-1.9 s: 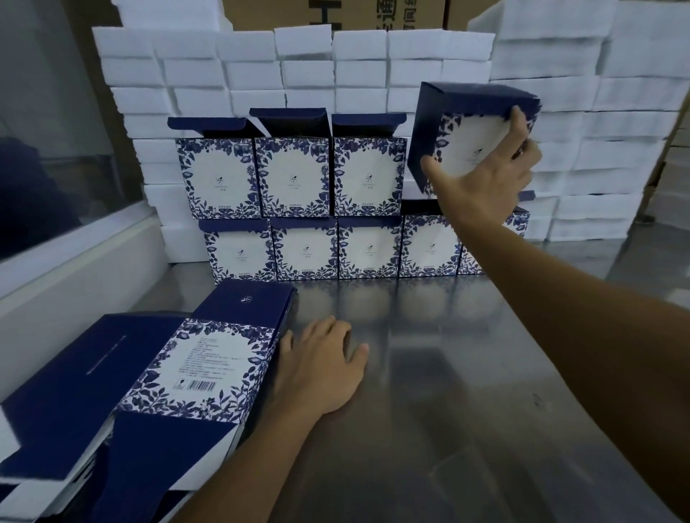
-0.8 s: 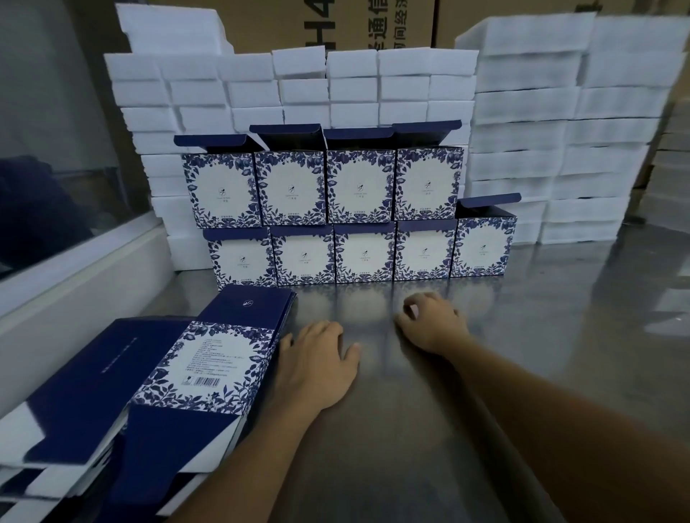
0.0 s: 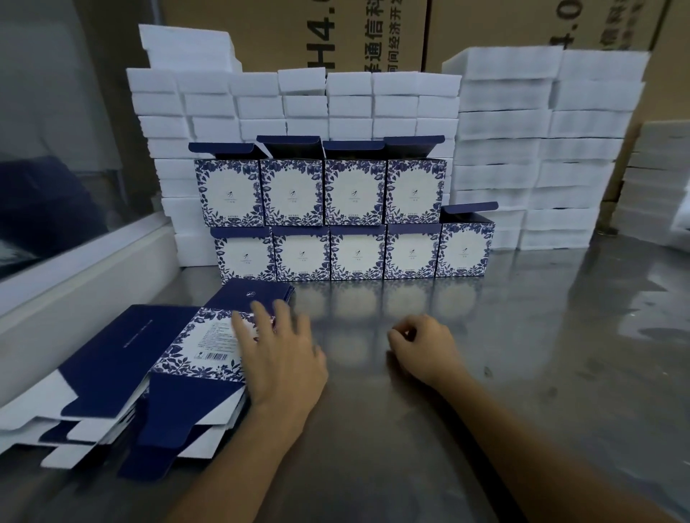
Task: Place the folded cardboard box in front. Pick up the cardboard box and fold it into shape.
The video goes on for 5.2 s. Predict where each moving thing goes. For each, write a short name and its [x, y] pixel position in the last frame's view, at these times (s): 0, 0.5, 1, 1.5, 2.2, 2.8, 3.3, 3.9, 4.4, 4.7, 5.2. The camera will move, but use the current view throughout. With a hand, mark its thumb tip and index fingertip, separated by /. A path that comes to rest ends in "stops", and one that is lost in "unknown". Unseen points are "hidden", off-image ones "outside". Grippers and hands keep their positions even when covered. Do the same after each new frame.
blue and white floral cardboard box: [181, 347] [190, 353] [188, 350] [189, 351] [174, 331] [318, 311] [364, 330] [381, 322] [347, 308] [372, 312] [361, 310]
left hand: [314, 345]/[290, 319] [264, 327]/[221, 325] [254, 331]/[234, 349] [264, 344]/[233, 354] [231, 337]/[241, 311] [362, 353]/[365, 334] [301, 326]/[281, 306] [324, 313]/[337, 325] [328, 308]/[362, 305] [338, 302]/[339, 290] [335, 316]/[330, 321]
right hand: [393, 333]/[394, 343] [411, 320]/[405, 331] [410, 317]/[407, 333] [408, 318]/[405, 336] [407, 318]/[403, 334] [377, 315]/[361, 324] [438, 307]/[425, 326] [446, 272]/[409, 272] [339, 344]/[345, 300] [395, 299]/[423, 265] [388, 302]/[403, 265]

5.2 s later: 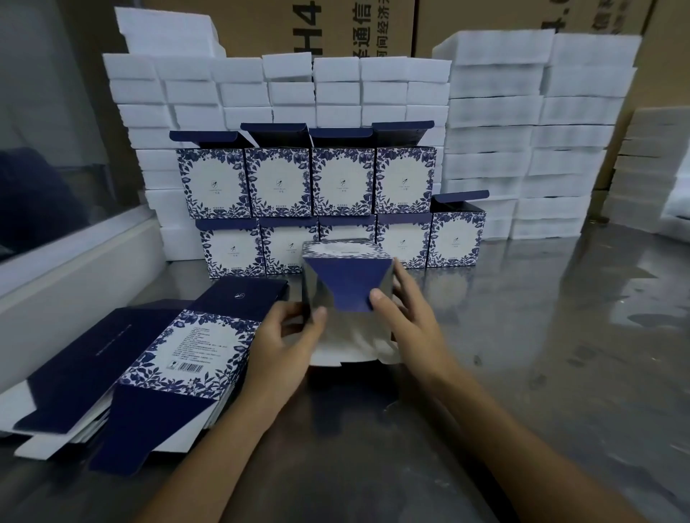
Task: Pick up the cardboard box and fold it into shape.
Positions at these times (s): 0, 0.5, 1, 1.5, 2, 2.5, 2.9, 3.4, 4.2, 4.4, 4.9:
blue and white floral cardboard box: [347, 300] [341, 299] [324, 289] [345, 290] [330, 283] [340, 284] [346, 289] [351, 298] [338, 301] stops
left hand: [321, 306]/[317, 312] [277, 298]/[287, 310] [255, 291]/[272, 307] [314, 313]/[301, 342] [321, 323]/[328, 324] [324, 325]/[334, 339] [321, 329]/[327, 347] [327, 321]/[289, 266] [330, 302]/[317, 294] [332, 302]/[319, 292] [327, 296]/[313, 290]
right hand: [375, 291]/[391, 254] [412, 277]/[427, 257] [364, 332]/[351, 291] [380, 300]/[394, 292] [342, 321]/[355, 356] [379, 293]/[379, 332] [410, 287]/[409, 325] [389, 286]/[395, 274] [371, 293]/[381, 302] [387, 292]/[393, 309] [371, 308]/[386, 327]

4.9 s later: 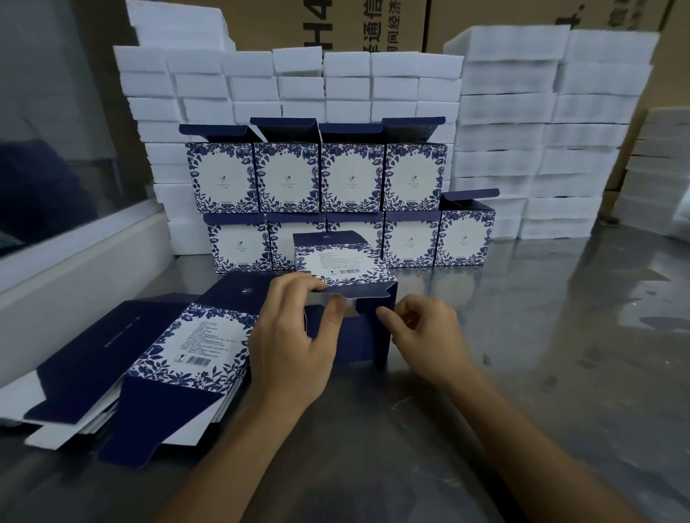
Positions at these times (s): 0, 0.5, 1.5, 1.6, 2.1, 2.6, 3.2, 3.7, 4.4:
blue and white floral cardboard box: [345, 299] [340, 295] [358, 312] [359, 312] [364, 309] [368, 306] [357, 298] stops
left hand: [337, 292]/[322, 285] [333, 292]/[320, 283] [324, 297]/[309, 322] [319, 296]/[311, 326] [335, 320]/[307, 353] [336, 339]/[317, 364] [332, 303]/[324, 268] [333, 300]/[334, 291] [335, 304]/[326, 288]
right hand: [379, 305]/[394, 325] [366, 331]/[386, 268] [393, 271]/[391, 293] [394, 271]/[392, 292] [398, 268]/[398, 293] [402, 267]/[404, 294] [406, 286]/[390, 281] [354, 297]/[347, 287] [368, 289]/[364, 286]

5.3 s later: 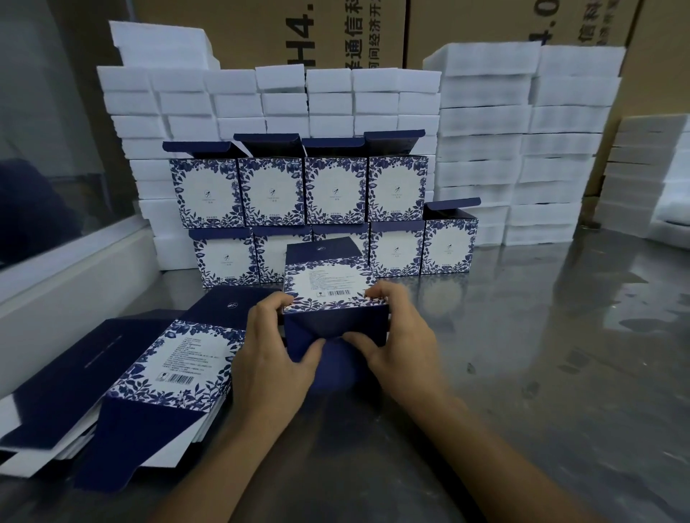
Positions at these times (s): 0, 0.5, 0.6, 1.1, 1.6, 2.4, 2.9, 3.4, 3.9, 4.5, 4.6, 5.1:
blue and white floral cardboard box: [334, 315] [329, 288] [331, 289] [340, 310] [346, 293] [334, 303] [328, 300] [334, 287] [339, 293] [338, 319] [346, 317] [340, 313]
left hand: [325, 342]/[292, 297] [280, 307]/[284, 304] [293, 309]/[274, 292] [328, 335]/[297, 337] [346, 370]/[304, 318] [342, 367]/[303, 324] [338, 366]/[298, 319] [304, 304]/[288, 285] [268, 289]/[288, 290] [300, 297]/[299, 321] [306, 304]/[306, 350] [307, 311]/[311, 349]
right hand: [347, 334]/[369, 295] [372, 301]/[379, 309] [375, 308]/[380, 300] [375, 295]/[358, 298] [410, 284]/[400, 325] [380, 308]/[386, 352] [361, 314]/[356, 358] [386, 280]/[377, 272] [394, 280]/[387, 267] [386, 279]/[388, 273] [397, 278]/[401, 273] [367, 283]/[380, 265]

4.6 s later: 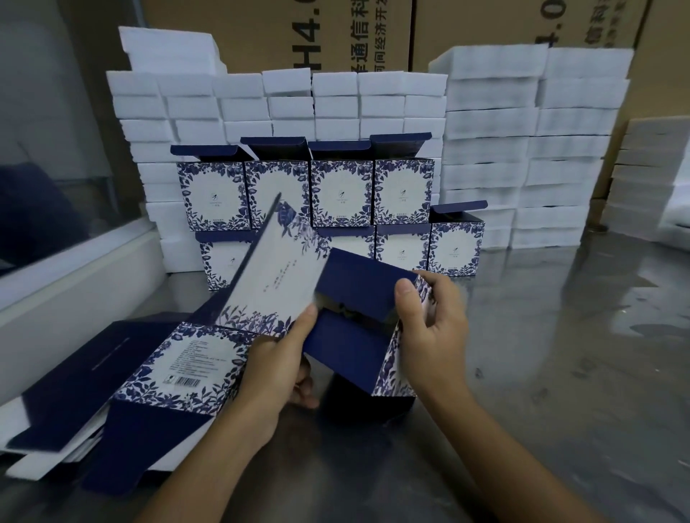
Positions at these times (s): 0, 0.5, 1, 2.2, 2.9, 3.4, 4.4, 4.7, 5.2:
blue and white floral cardboard box: [354, 321] [347, 317] [357, 313] [341, 329] [346, 342] [348, 330] [345, 331] [343, 334] [336, 328]
left hand: [313, 307]/[312, 354] [313, 314]/[317, 353] [355, 334]/[345, 353] [314, 306]/[292, 290] [288, 304]/[291, 270] [323, 314]/[321, 293] [309, 310]/[313, 290] [295, 311]/[303, 294] [309, 313]/[297, 285]
right hand: [405, 282]/[409, 277] [375, 287]/[388, 269] [389, 283]/[406, 269] [394, 293]/[383, 292] [400, 279]/[377, 279] [339, 311]/[328, 298] [380, 297]/[377, 293] [397, 295]/[391, 280] [392, 300]/[375, 316]

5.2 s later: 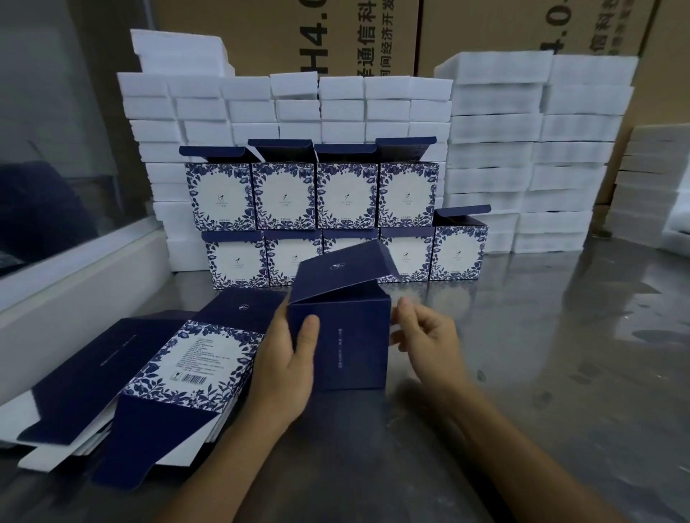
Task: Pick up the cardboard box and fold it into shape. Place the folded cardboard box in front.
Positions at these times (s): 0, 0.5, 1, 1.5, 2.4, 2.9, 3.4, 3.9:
blue and white floral cardboard box: [341, 329] [344, 340] [348, 331] [353, 330] [352, 328] [372, 317] [498, 236] [493, 176]
left hand: [315, 313]/[303, 286] [279, 304]/[289, 289] [311, 307]/[314, 288] [329, 311]/[331, 299] [317, 309]/[320, 295] [349, 330]/[347, 286] [355, 343]/[347, 337] [358, 317]/[345, 314]
right hand: [397, 302]/[379, 317] [343, 350]/[405, 262] [359, 307]/[369, 285] [347, 312]/[338, 300] [400, 297]/[397, 290] [338, 341]/[407, 268] [455, 254]/[554, 217] [461, 183]/[537, 144]

